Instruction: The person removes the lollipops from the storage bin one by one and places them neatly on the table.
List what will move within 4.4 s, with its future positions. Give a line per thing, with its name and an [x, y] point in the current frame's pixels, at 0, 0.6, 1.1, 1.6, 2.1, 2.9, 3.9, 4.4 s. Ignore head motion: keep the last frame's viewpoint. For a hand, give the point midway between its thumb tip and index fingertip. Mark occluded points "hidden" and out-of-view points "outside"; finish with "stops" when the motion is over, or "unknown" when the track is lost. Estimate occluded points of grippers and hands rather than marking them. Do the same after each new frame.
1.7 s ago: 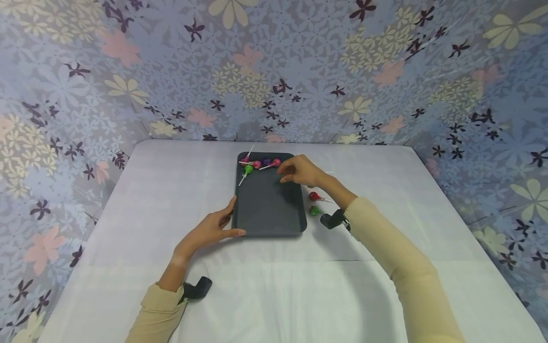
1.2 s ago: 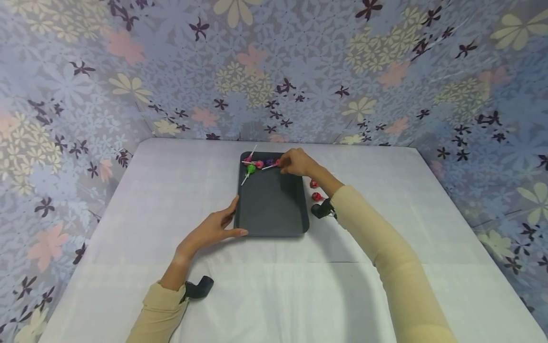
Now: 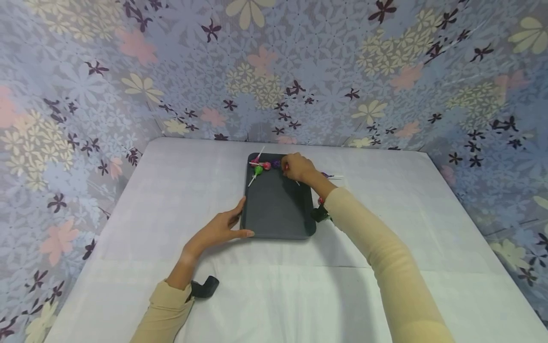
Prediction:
pink lollipop: [285, 167] [280, 180] [278, 180] [276, 179] [287, 173] [325, 166] [346, 174] [346, 177]
right hand: [291, 172] [286, 181] [285, 181] [283, 179] [294, 172] [330, 166] [352, 175] [353, 177]

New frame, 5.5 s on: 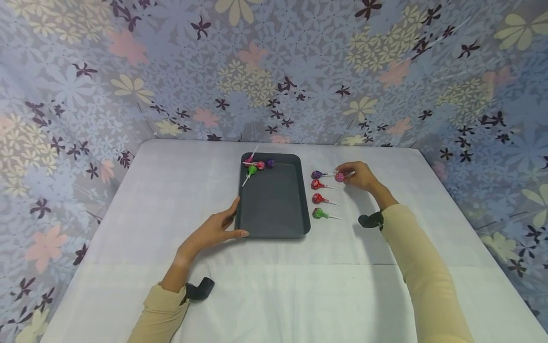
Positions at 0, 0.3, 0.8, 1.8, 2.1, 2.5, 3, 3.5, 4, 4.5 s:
right hand: [347, 175] [347, 175] [346, 170] [314, 166] [297, 165] [284, 164] [278, 165] stops

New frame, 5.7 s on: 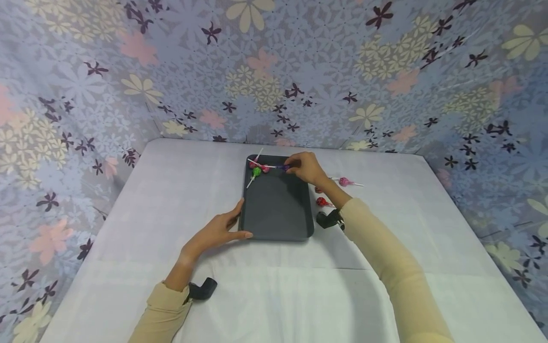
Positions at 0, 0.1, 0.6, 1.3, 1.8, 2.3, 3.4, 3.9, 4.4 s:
purple lollipop: [286, 168] [287, 168] [295, 170] [319, 177] [335, 180] [350, 179] [355, 182] [351, 187] [348, 192]
right hand: [292, 168] [293, 168] [302, 170] [325, 177] [340, 180] [351, 177] [358, 184] [354, 187] [353, 190]

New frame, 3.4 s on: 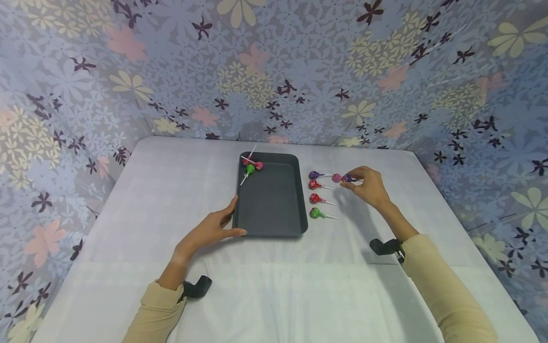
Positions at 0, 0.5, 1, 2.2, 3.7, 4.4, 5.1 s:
purple lollipop: [348, 178] [344, 184] [341, 188] stops
right hand: [350, 180] [347, 183] [346, 186] [346, 186] [278, 166] [267, 165] [273, 176]

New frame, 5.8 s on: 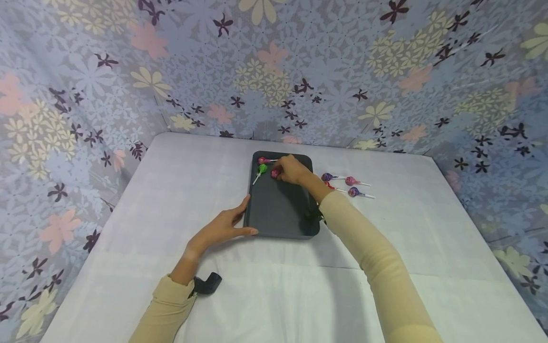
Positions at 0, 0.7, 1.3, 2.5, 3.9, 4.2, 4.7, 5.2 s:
pink lollipop: [275, 173] [277, 175] [298, 178] [347, 200] [355, 205] stops
right hand: [282, 174] [284, 175] [304, 179] [353, 199] [361, 205] [361, 205] [360, 204] [351, 191]

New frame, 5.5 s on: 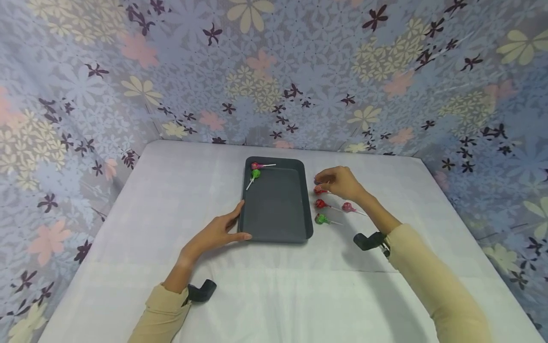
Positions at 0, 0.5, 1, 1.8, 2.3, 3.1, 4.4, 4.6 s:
green lollipop: [256, 173] [256, 173] [256, 173] [252, 175] [251, 176] [259, 174] [316, 195] [329, 200]
right hand: [323, 183] [286, 170] [268, 173] [260, 175] [260, 175] [267, 174] [323, 194] [335, 199]

